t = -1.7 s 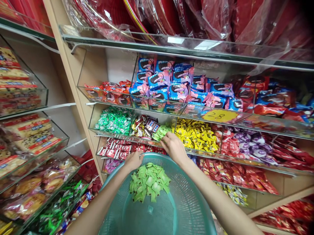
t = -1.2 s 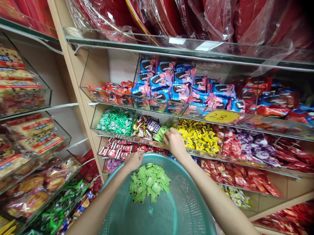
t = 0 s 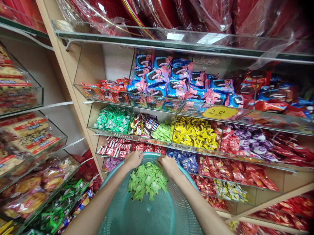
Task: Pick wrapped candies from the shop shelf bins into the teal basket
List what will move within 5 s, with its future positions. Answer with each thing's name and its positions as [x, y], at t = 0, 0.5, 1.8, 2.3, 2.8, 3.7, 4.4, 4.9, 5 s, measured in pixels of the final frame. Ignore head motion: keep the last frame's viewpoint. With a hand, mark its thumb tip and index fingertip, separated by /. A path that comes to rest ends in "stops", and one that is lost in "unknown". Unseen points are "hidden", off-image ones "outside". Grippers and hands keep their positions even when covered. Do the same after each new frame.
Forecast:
teal plastic basket: [151, 203] [151, 202] [155, 200] [153, 201] [154, 200] [155, 196] [154, 200] stops
right hand: [159, 161]/[160, 164] [153, 164]/[157, 165] [160, 145]/[158, 147] [161, 159]/[161, 164] [159, 162]/[160, 165] [156, 136]/[157, 138] [153, 152]/[151, 152] [155, 159]/[155, 161] [156, 158]/[156, 162]

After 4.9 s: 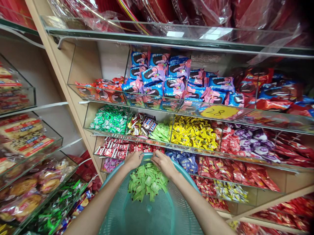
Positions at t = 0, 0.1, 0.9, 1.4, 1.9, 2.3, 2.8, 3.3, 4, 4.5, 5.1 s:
right hand: [152, 160]/[153, 162] [154, 159]/[154, 163] [151, 158]/[152, 160] [151, 137]/[152, 137] [153, 134]/[153, 136] [149, 144]/[146, 143] [145, 163]/[145, 165] [146, 164]/[147, 164] [148, 164]/[149, 163] [165, 140]/[165, 141] [166, 136]/[166, 138]

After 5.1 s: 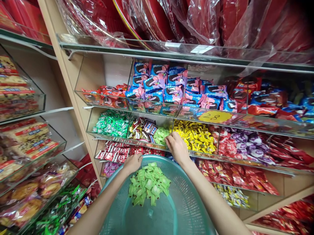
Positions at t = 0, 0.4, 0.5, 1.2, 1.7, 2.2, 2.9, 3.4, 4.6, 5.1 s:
teal plastic basket: [155, 205] [152, 206] [152, 206] [150, 206] [152, 204] [153, 205] [151, 207] [151, 207] [152, 211] [146, 210]
left hand: [142, 157]/[143, 156] [142, 158]/[142, 156] [142, 158]/[142, 157] [141, 158]/[142, 158] [142, 157]/[143, 157] [140, 158]/[140, 156] [140, 158]/[140, 156] [139, 158]/[140, 157] [143, 166]/[143, 166] [142, 168]/[141, 169]
right hand: [166, 139]/[166, 141] [154, 155]/[153, 156] [153, 159]/[153, 161] [153, 167]/[155, 170] [151, 158]/[153, 159] [157, 138]/[157, 140] [157, 149]/[155, 150] [164, 167]/[163, 169] [165, 173]/[165, 177] [162, 178]/[161, 181]

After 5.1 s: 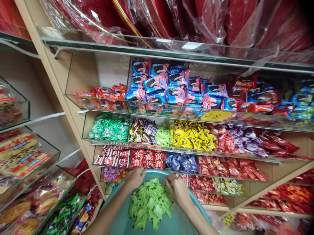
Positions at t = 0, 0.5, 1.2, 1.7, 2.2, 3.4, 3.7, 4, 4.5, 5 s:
teal plastic basket: [153, 213] [162, 218] [157, 217] [157, 220] [160, 218] [154, 217] [157, 214] stops
left hand: [145, 171]/[144, 172] [147, 173]/[146, 174] [142, 170]/[141, 168] [141, 166]/[140, 163] [143, 165]/[142, 163] [140, 166]/[140, 163] stops
right hand: [167, 179]/[165, 182] [171, 178]/[170, 182] [167, 144]/[169, 146] [166, 143]/[168, 146] [169, 143]/[168, 143] [149, 169]/[151, 171] [157, 149]/[159, 152] [163, 138]/[165, 139] [163, 138]/[165, 139] [165, 136]/[166, 139]

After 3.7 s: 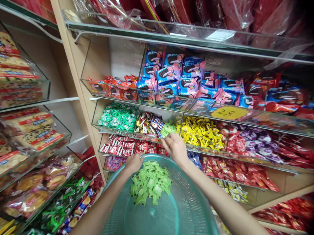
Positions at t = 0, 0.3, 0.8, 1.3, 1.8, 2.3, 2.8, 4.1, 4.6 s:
handful of light green candies: hidden [170, 131] [169, 131] [169, 132] [170, 154] [170, 175] [166, 175] hidden hidden
right hand: [162, 141]/[164, 144] [169, 132]/[171, 133] [170, 131]/[171, 133] [171, 129]/[173, 133] [167, 163]/[167, 166] [172, 177]/[173, 182] [167, 178]/[168, 180] [168, 131]/[170, 132] [171, 128]/[172, 131]

